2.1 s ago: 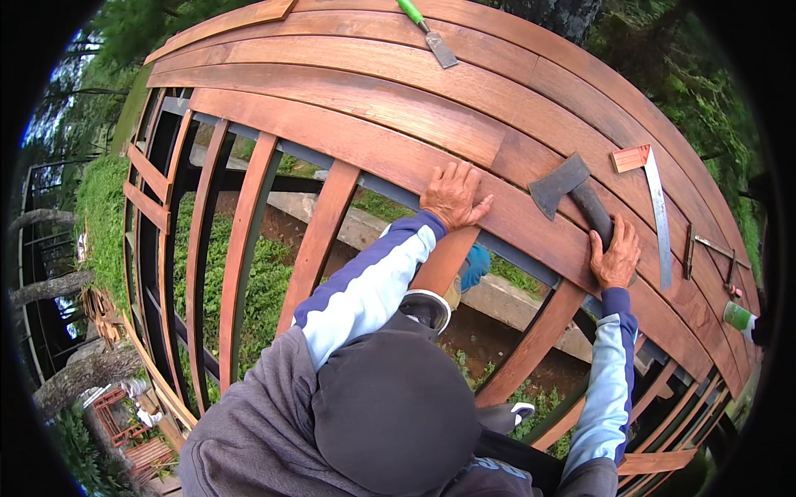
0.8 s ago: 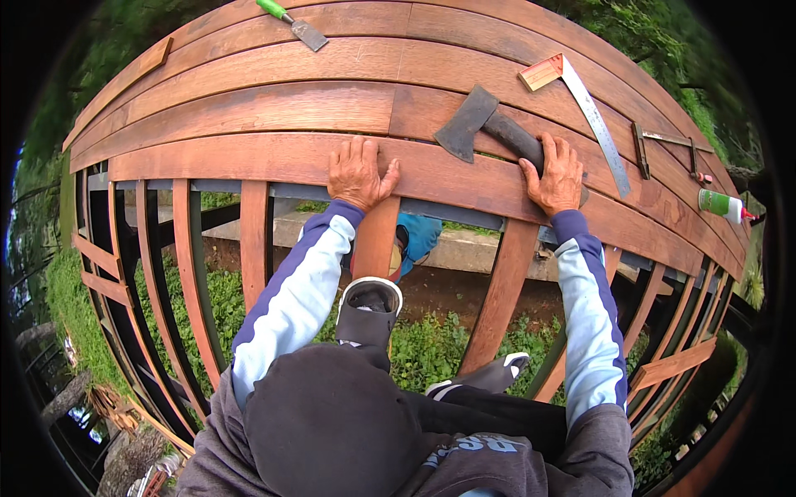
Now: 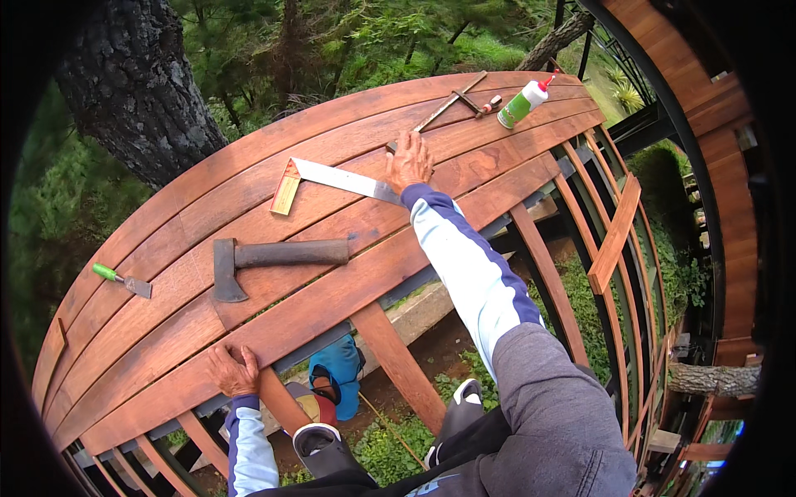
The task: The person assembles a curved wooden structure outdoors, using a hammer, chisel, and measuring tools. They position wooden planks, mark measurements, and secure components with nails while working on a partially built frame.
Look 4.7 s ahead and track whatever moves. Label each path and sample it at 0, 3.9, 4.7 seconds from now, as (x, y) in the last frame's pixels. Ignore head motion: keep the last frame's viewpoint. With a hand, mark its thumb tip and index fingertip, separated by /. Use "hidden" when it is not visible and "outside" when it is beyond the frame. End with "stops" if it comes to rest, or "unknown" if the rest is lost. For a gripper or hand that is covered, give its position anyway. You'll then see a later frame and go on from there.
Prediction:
long metal bar clamp with red handle: (445, 107) (604, 333) (412, 299)
left hand: (242, 348)/(226, 349) (513, 208)/(475, 249) (358, 209)/(361, 247)

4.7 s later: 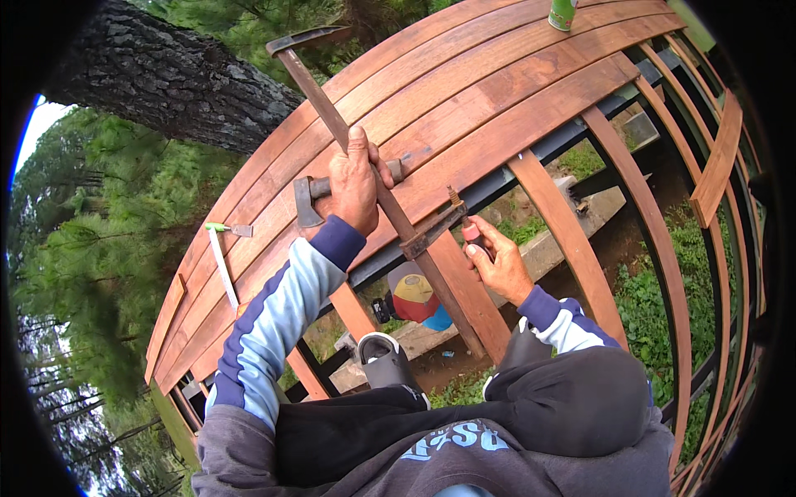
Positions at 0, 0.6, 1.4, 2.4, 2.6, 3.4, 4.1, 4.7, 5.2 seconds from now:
long metal bar clamp with red handle: (371, 184) (405, 202) (393, 179) (398, 148) (399, 160) (388, 147) (395, 150) (398, 163) (396, 166)
left hand: (354, 126)/(373, 157) (386, 124)/(397, 149) (353, 100)/(365, 121) (352, 96)/(377, 108) (336, 90)/(360, 100) (340, 91)/(360, 103) (358, 100)/(373, 113) (370, 123)/(390, 141) (367, 125)/(386, 140)
right hand: (470, 251)/(470, 223) (474, 248)/(472, 230) (435, 275)/(452, 255) (431, 205)/(438, 186) (434, 219)/(438, 198) (440, 229)/(447, 208) (443, 227)/(449, 209) (467, 239)/(470, 221) (472, 228)/(470, 221)

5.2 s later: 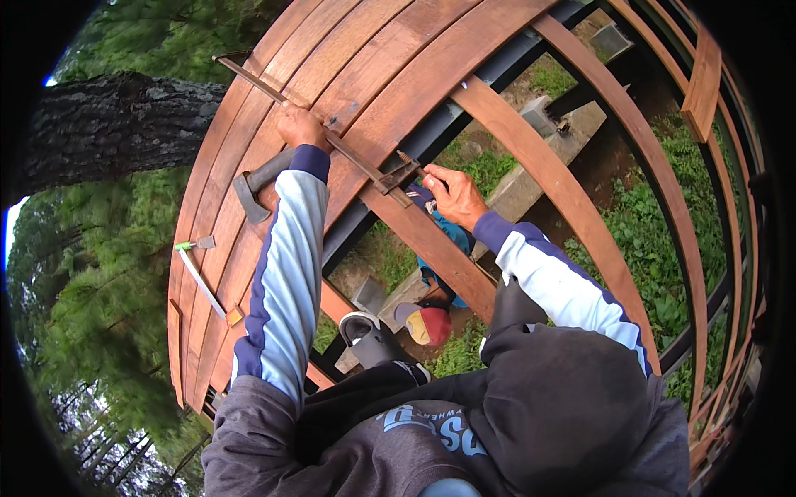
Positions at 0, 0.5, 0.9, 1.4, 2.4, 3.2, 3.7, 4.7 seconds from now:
right hand: (428, 179)/(426, 170) (428, 180)/(427, 171) (430, 180)/(428, 171) (433, 191)/(434, 183) (425, 190)/(436, 187) (429, 178)/(429, 195) (431, 189)/(440, 183) (429, 201)/(438, 198)

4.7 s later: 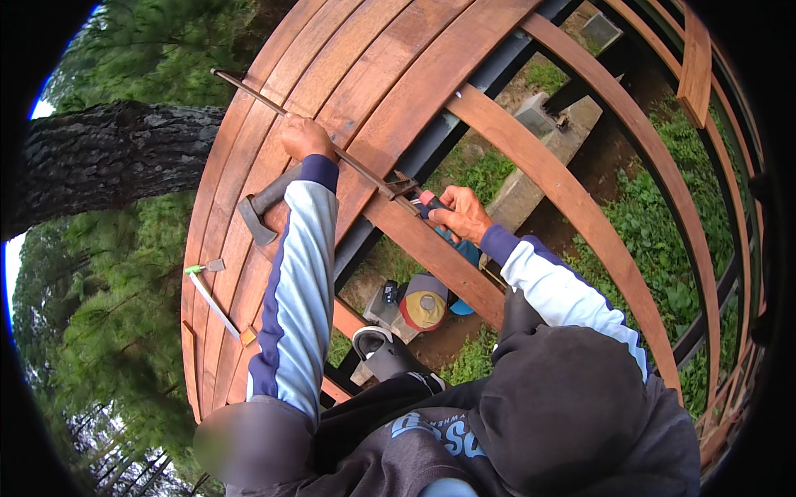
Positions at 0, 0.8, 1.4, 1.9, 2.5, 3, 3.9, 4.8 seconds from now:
long metal bar clamp with red handle: (323, 143) (324, 146) (325, 140) (324, 141) (323, 142) (323, 140) (328, 136) (348, 124)
left hand: (286, 116)/(307, 126) (285, 118)/(310, 127) (285, 111)/(306, 118) (287, 113)/(305, 122) (281, 115)/(305, 122) (284, 114)/(308, 122) (296, 109)/(319, 123) (332, 164)/(328, 158)
right hand: (432, 213)/(441, 209) (432, 204)/(439, 200) (435, 200)/(442, 207) (433, 194)/(435, 206) (428, 202)/(439, 202) (428, 205)/(442, 200) (438, 208)/(443, 210) (447, 203)/(451, 209)

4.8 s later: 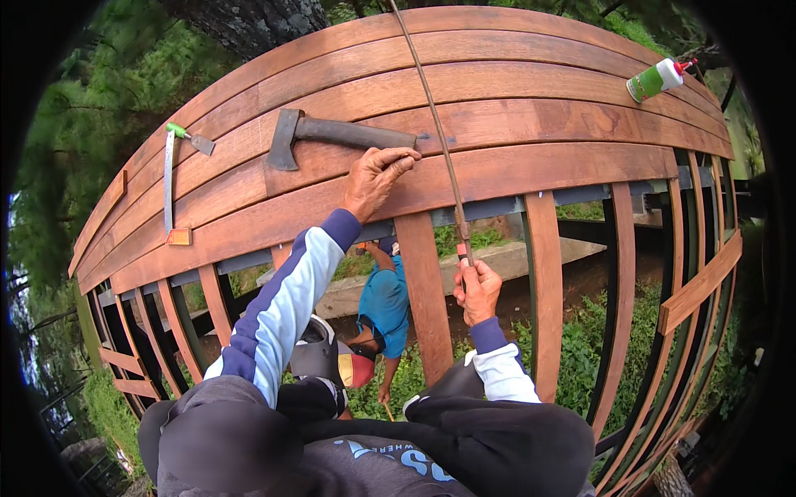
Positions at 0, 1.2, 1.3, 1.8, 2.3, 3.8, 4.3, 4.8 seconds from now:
long metal bar clamp with red handle: (440, 134) (415, 130) (410, 135) (411, 127) (442, 124) (418, 121) stops
left hand: (409, 156)/(409, 147) (532, 128)/(533, 122) (528, 134)/(527, 128) stops
right hand: (463, 261)/(460, 267) (452, 262)/(447, 271) (447, 263)/(442, 270) (445, 268)/(455, 261) (449, 263)/(452, 273) (441, 269)/(447, 273) stops

